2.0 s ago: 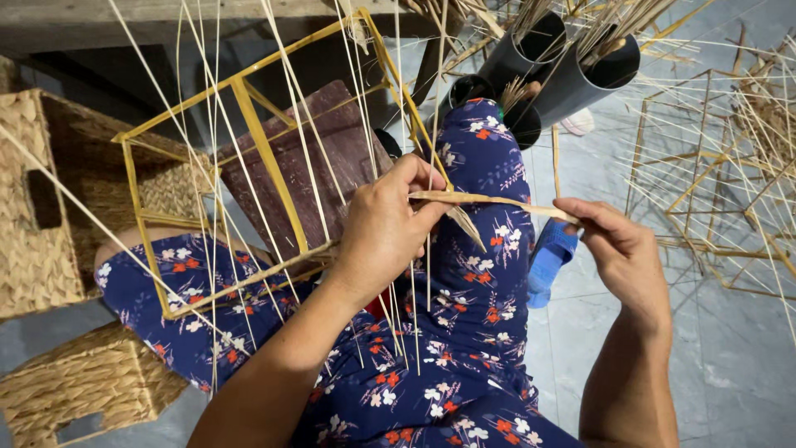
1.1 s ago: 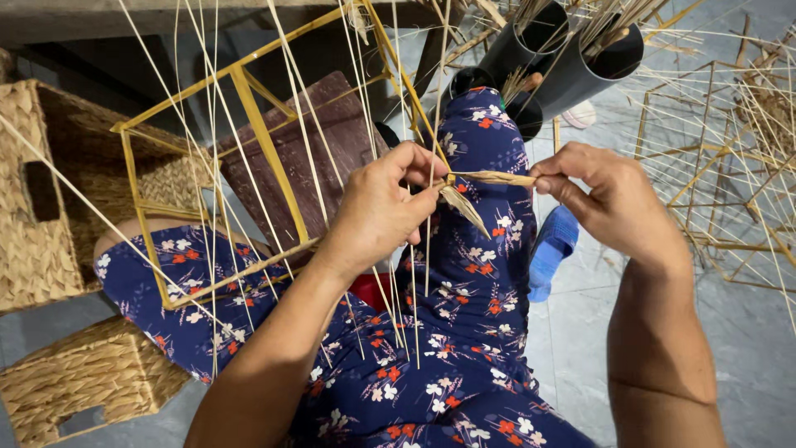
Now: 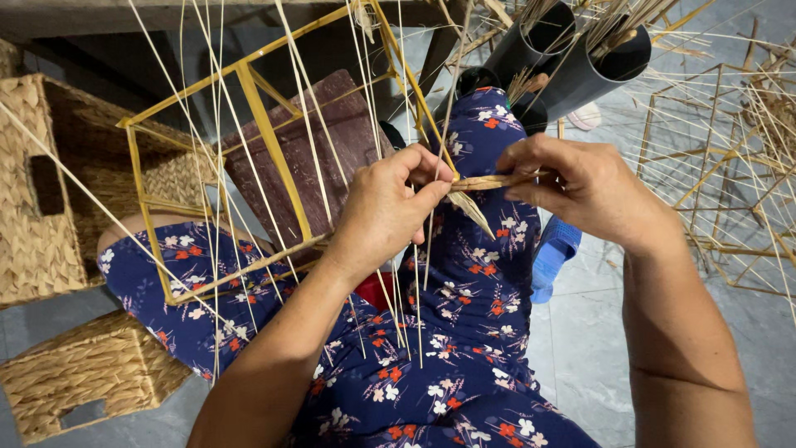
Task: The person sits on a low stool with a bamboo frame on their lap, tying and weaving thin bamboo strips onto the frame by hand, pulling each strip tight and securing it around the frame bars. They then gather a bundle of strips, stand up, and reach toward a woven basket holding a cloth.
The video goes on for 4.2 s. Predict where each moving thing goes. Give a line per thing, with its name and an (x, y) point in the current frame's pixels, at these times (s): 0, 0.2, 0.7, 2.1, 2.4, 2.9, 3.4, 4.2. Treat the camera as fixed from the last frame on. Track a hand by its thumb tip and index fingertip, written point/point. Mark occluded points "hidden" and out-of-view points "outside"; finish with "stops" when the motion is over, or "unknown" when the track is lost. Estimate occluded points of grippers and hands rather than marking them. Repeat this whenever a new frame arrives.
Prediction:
long tan fiber strip: (485, 183) (483, 179) (481, 178) (481, 184) (444, 112) (462, 96) (466, 102) (455, 166)
left hand: (446, 182)/(446, 180) (439, 182)/(446, 180) (450, 185)/(447, 181) (456, 167)/(444, 171) (454, 174)/(444, 172) (447, 166)/(434, 176) (442, 161)/(422, 155) (449, 159)/(441, 167)
right hand: (514, 194)/(507, 164) (512, 182)/(511, 167) (505, 176)/(505, 161) (506, 185)/(503, 178) (453, 131)/(448, 147) (465, 156)/(463, 144) (473, 160)/(474, 160) (477, 159)/(476, 157)

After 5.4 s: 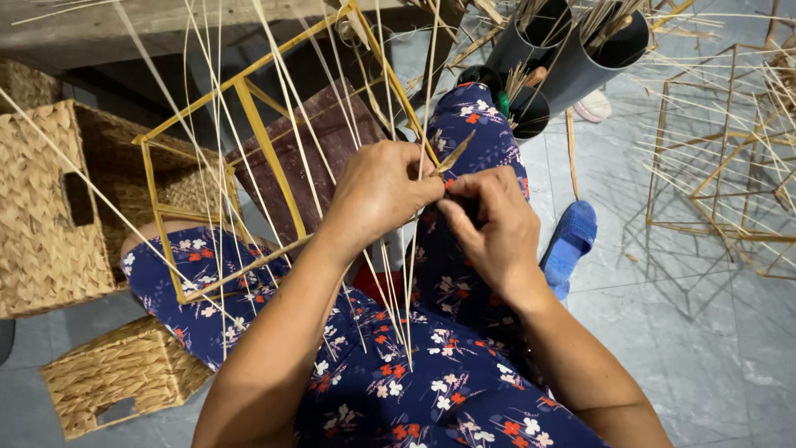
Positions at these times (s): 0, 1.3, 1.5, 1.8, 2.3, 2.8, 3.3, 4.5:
long tan fiber strip: (445, 174) (443, 163) (440, 151) (438, 153) (448, 159) (442, 151) (457, 152) (489, 199)
left hand: (439, 184)/(425, 181) (431, 182)/(431, 169) (430, 158)/(423, 168) (428, 161)/(419, 175) (428, 164)/(426, 180) (426, 156)/(418, 151) (443, 170)/(440, 142) (455, 164)/(448, 157)
right hand: (446, 202)/(461, 191) (473, 141)/(463, 153) (457, 101)/(441, 114) (458, 132)/(454, 124) (470, 138)/(444, 118) (445, 149)/(437, 136) (480, 164)/(467, 149) (530, 223)/(537, 222)

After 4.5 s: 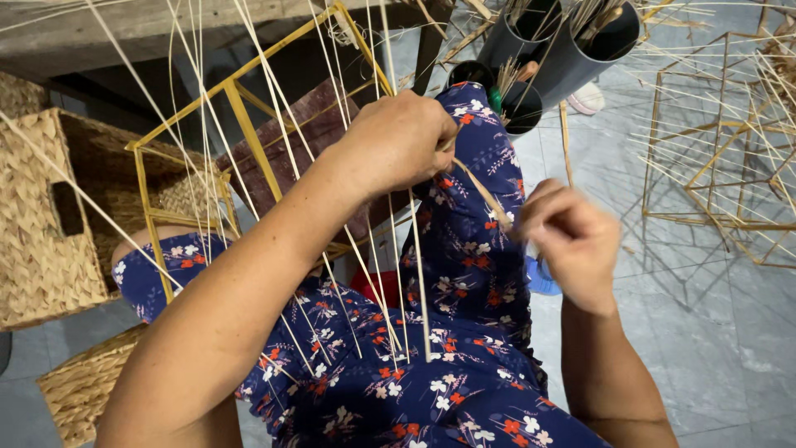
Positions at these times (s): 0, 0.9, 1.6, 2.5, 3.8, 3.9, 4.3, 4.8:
long tan fiber strip: (485, 197) (471, 168) (467, 143) (496, 131) (478, 96) (477, 95) (486, 71) (486, 71)
left hand: (451, 162)/(443, 155) (441, 148)/(438, 139) (446, 137)/(440, 128) (458, 136)/(439, 129) (400, 134)/(418, 118) (391, 138)/(407, 123) (261, 255)/(270, 240) (86, 279)/(80, 265)
right hand: (527, 221)/(535, 219) (479, 229)/(491, 220) (447, 179)/(454, 154) (499, 140)/(502, 143) (621, 23)/(612, 8) (584, 67)/(574, 58) (529, 91)/(524, 93) (521, 88)/(514, 90)

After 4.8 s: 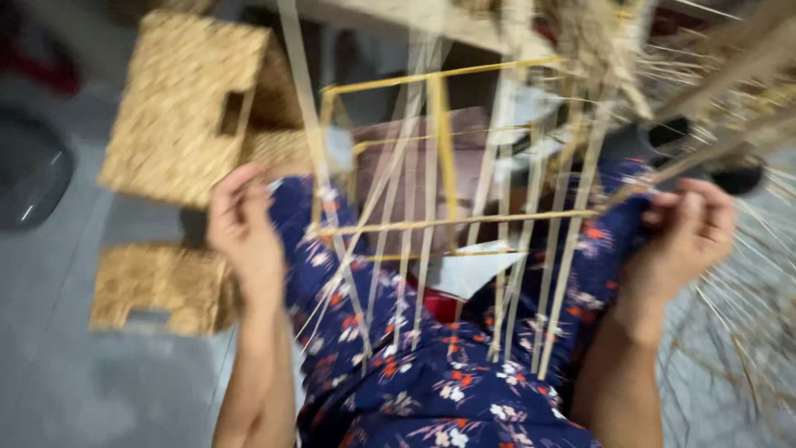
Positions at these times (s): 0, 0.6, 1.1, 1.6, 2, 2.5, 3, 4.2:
bundle of short dried fiber strips: (597, 44) (597, 44) (597, 44) outside outside outside outside (577, 278)
left hand: (255, 183)/(255, 169) (278, 190)/(285, 190) (268, 195)/(274, 205) (275, 188)/(283, 199) (275, 188)/(283, 199) (269, 186)/(276, 190) (261, 200)/(252, 184) (532, 299)/(535, 289)
right hand: (695, 193)/(687, 192) (644, 27)/(651, 18) (558, 17)/outside (571, 14)/outside outside outside outside (607, 247)/(591, 244)

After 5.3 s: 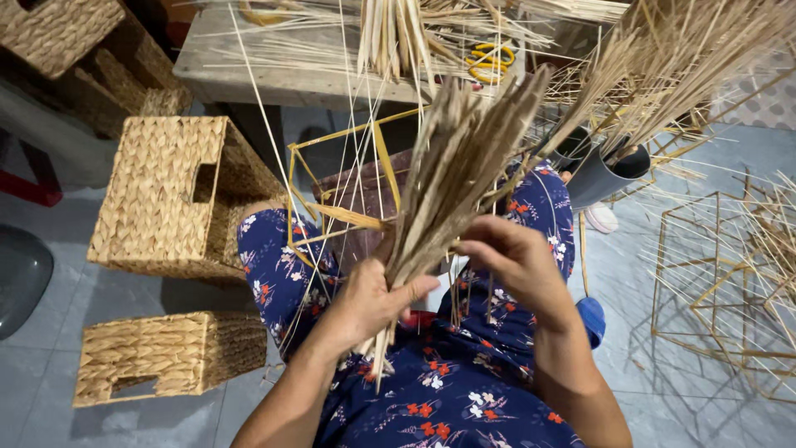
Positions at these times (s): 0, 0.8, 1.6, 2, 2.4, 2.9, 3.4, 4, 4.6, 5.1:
bundle of short dried fiber strips: (429, 212) (448, 231) (449, 233) (442, 238) (450, 244) (461, 225) (468, 211) (455, 219) (442, 229) (437, 226)
short tan fiber strip: (354, 219) (404, 236) (422, 212) hidden hidden hidden hidden hidden (431, 249) (425, 246)
left hand: (438, 284)/(429, 248) (419, 291)/(422, 260) (438, 259)/(432, 246) (428, 244)/(438, 237) (445, 257)/(445, 254) (447, 255)/(458, 229) (450, 265)/(447, 218) (439, 260)/(404, 203) (427, 257)/(396, 200) (436, 257)/(416, 210)
right hand: (466, 247)/(459, 242) (441, 279)/(428, 269) (424, 244)/(410, 240) (451, 246)/(443, 207) (475, 243)/(437, 221) (470, 255)/(466, 248) (467, 239)/(478, 233) (431, 247)/(437, 233) (443, 237)/(449, 225) (441, 245)/(440, 233)

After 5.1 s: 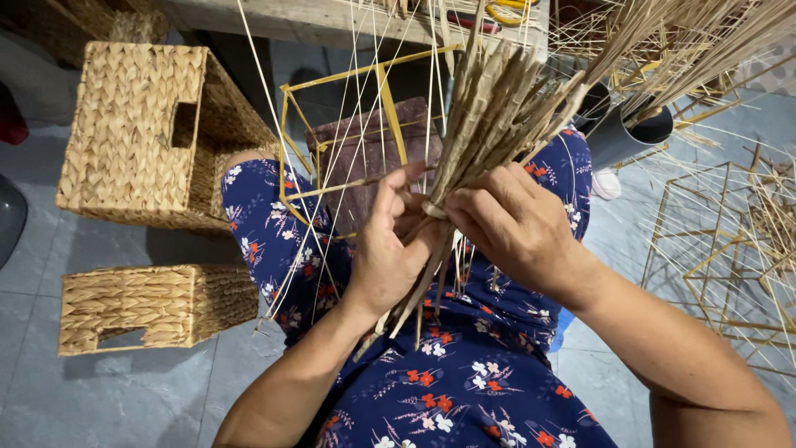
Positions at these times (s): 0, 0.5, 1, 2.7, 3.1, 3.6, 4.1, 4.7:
bundle of short dried fiber strips: (448, 187) (438, 189) (442, 188) outside outside outside outside hidden
yellow-handled scissors: (507, 9) (507, 9) (507, 9) (507, 9) (507, 9) (493, 10) (534, 59) (589, 238)
left hand: (445, 222)/(425, 168) (428, 227)/(413, 156) (430, 222)/(423, 214) (267, 194)/(255, 179) (274, 197)/(268, 189) (275, 177)/(275, 168) (272, 168)/(273, 160) (382, 96)/(389, 82)
right hand: (453, 209)/(454, 196) (443, 219)/(445, 191) (451, 214)/(451, 209) outside outside (502, 14)/outside (542, 64)/(536, 50) (576, 237)/(592, 198)

